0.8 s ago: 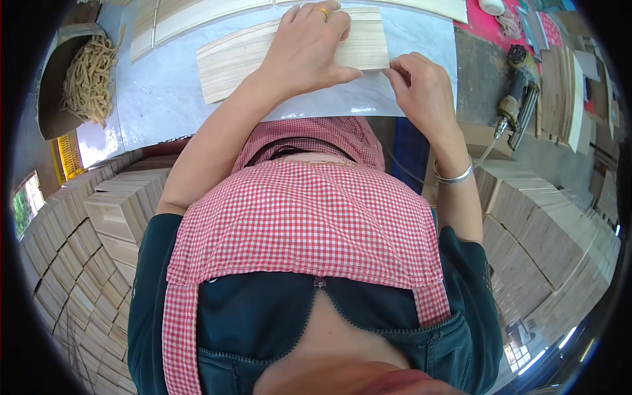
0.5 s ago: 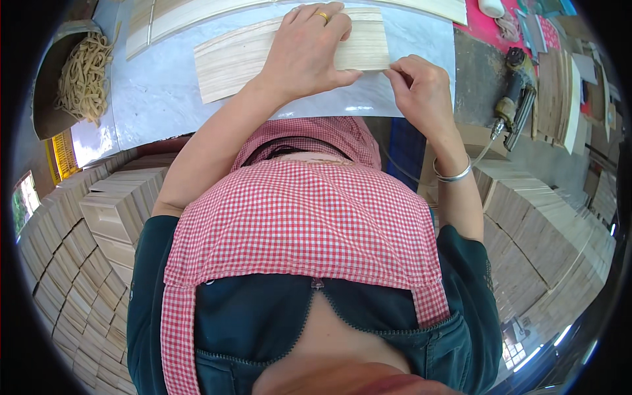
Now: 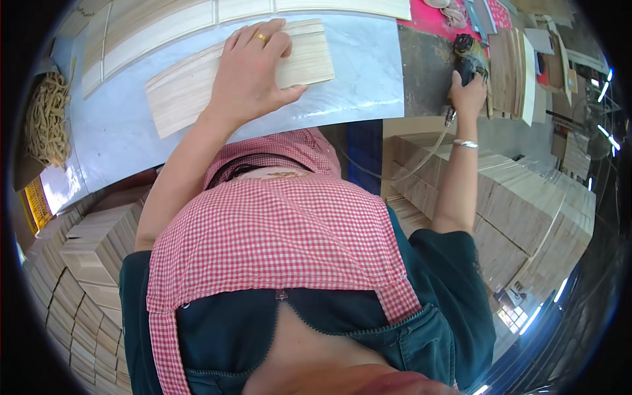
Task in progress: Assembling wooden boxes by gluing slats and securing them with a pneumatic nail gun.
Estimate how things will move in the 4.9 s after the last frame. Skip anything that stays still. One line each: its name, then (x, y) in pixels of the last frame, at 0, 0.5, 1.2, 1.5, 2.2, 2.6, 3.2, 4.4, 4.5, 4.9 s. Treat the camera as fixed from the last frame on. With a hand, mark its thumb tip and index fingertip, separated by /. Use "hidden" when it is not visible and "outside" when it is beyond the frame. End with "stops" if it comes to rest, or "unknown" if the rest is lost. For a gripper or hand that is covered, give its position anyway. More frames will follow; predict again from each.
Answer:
pale wooden box: (240, 75) (228, 81) (227, 79) (226, 79) (225, 79) (230, 77) (228, 77) (259, 67) (261, 66) (238, 77)
yellow pneumatic nail gun: (468, 69) (469, 81) (387, 102) (386, 94) (376, 66) (369, 26) (364, 10) (361, 107) (360, 107) (335, 113)
left hand: (300, 78)/(287, 52) (313, 79)/(294, 44) (313, 78)/(298, 44) (316, 80)/(301, 46) (317, 79)/(303, 42) (302, 64)/(294, 39) (311, 74)/(304, 41) (260, 93)/(247, 70) (259, 94)/(247, 69) (241, 111)/(230, 77)
right hand: (459, 71)/(478, 72) (466, 84)/(472, 87) (392, 123)/(403, 121) (392, 115)/(402, 112) (384, 87)/(397, 94) (383, 50)/(396, 54) (382, 32)/(399, 40) (372, 121)/(385, 122) (371, 121)/(384, 121) (351, 125)/(366, 122)

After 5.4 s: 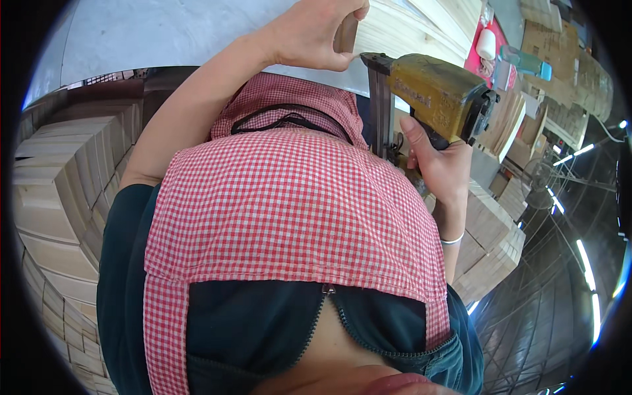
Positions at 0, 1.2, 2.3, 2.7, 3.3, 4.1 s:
pale wooden box: (397, 36) (371, 16) (371, 16) (371, 16) (408, 40) (428, 32)
yellow pneumatic nail gun: (429, 103) (433, 69) (450, 32) (484, 75) (476, 65) (488, 108)
left hand: (346, 59)/(353, 25) (294, 28)/outside (295, 28)/outside (393, 66)/(403, 27) (388, 64)/(404, 37) (384, 48)/(399, 9)
right hand: (406, 118)/(411, 123) (413, 86)/(421, 94) (434, 51)/(443, 52) (471, 82)/(476, 87) (466, 76)/(469, 79) (475, 108)/(479, 107)

